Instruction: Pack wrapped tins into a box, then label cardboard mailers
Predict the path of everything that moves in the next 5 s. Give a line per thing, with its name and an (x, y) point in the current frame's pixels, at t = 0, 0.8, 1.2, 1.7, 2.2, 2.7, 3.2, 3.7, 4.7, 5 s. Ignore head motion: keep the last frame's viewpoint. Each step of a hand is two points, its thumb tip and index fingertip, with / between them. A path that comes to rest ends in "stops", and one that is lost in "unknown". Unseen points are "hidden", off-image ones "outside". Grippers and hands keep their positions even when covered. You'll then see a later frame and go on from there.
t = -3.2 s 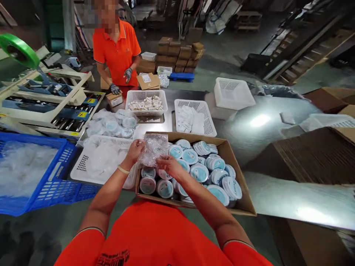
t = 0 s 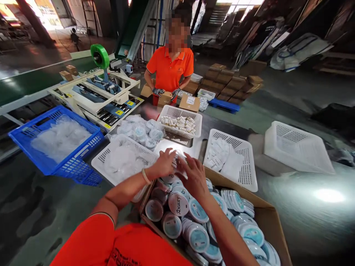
clear bubble wrap pouch: (177, 160) (138, 120) hidden hidden hidden hidden hidden hidden hidden hidden
stack of round white tins: (178, 160) (138, 122) hidden hidden hidden hidden hidden hidden hidden hidden
clear bubble wrap pouch: hidden hidden hidden (170, 171) (182, 190) (192, 178) (188, 184) (194, 184) (160, 139) (154, 132)
stack of round white tins: hidden hidden hidden (231, 198) (231, 198) (239, 201) (238, 195) (200, 182) (160, 138) (153, 131)
left hand: (173, 170)/(180, 157) (147, 123)/(147, 122) (138, 143)/(135, 144) (169, 156)/(160, 152) (175, 171)/(172, 166) (182, 184)/(185, 188) (179, 182)/(187, 185) (186, 183)/(194, 176) unknown
right hand: (177, 171)/(174, 159) (194, 180)/(194, 176) (178, 177)/(177, 173) (181, 187)/(174, 175) (194, 199)/(198, 201) (222, 190)/(231, 194) (235, 199)/(248, 196) (198, 192)/(208, 181) (197, 186)/(201, 181) (202, 193)/(207, 189)

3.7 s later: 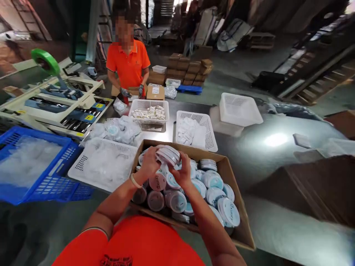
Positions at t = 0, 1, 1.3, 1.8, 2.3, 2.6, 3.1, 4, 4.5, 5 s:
clear bubble wrap pouch: (165, 160) (134, 132) (128, 127) hidden hidden hidden hidden hidden hidden hidden
stack of round white tins: (168, 156) (133, 131) (127, 127) hidden hidden hidden hidden hidden hidden hidden
clear bubble wrap pouch: hidden hidden hidden hidden (113, 159) (135, 156) (154, 169) (153, 163) (160, 167) (149, 154)
stack of round white tins: (208, 165) (208, 165) (208, 165) (208, 165) (208, 165) (208, 165) (208, 165) (183, 163) (165, 162) (154, 156)
right hand: (168, 164)/(174, 153) (169, 161)/(172, 155) (174, 165)/(178, 161) (171, 166)/(175, 162) (151, 168)/(152, 165) (139, 163)/(141, 154) (156, 161)/(162, 172) unknown

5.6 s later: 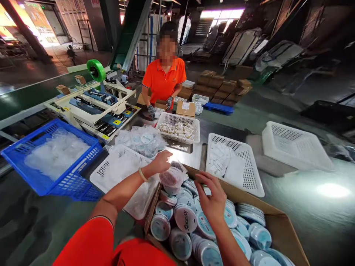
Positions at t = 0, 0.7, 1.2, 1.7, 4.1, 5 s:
clear bubble wrap pouch: (174, 174) (143, 132) hidden hidden hidden hidden
stack of round white tins: (172, 177) (142, 134) hidden hidden hidden hidden
clear bubble wrap pouch: hidden hidden hidden (136, 188) (175, 192) (179, 203)
stack of round white tins: hidden hidden hidden hidden outside (183, 199)
left hand: (167, 163)/(173, 155) (150, 128)/(149, 125) (144, 138)/(146, 137) (140, 194)/(140, 191) (181, 206)/(186, 203) (172, 204)/(179, 190)

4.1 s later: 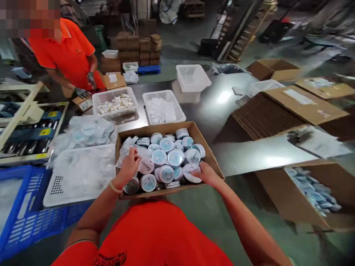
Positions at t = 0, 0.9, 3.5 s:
stack of round white tins: (192, 173) (134, 153) hidden
left hand: (137, 159)/(140, 155) (130, 163)/(129, 150) (232, 196)/(236, 189)
right hand: (192, 170)/(195, 167) (134, 160)/(138, 150) (303, 224)/(290, 219)

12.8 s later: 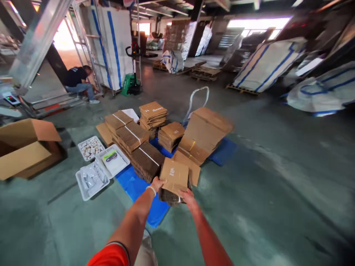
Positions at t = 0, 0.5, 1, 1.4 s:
stack of flat brown cardboard mailers: (174, 177) (42, 228) hidden hidden
left hand: (172, 180)/(166, 178) (46, 239)/(54, 230) unknown
right hand: (178, 189)/(179, 187) (121, 178)/(114, 190) unknown

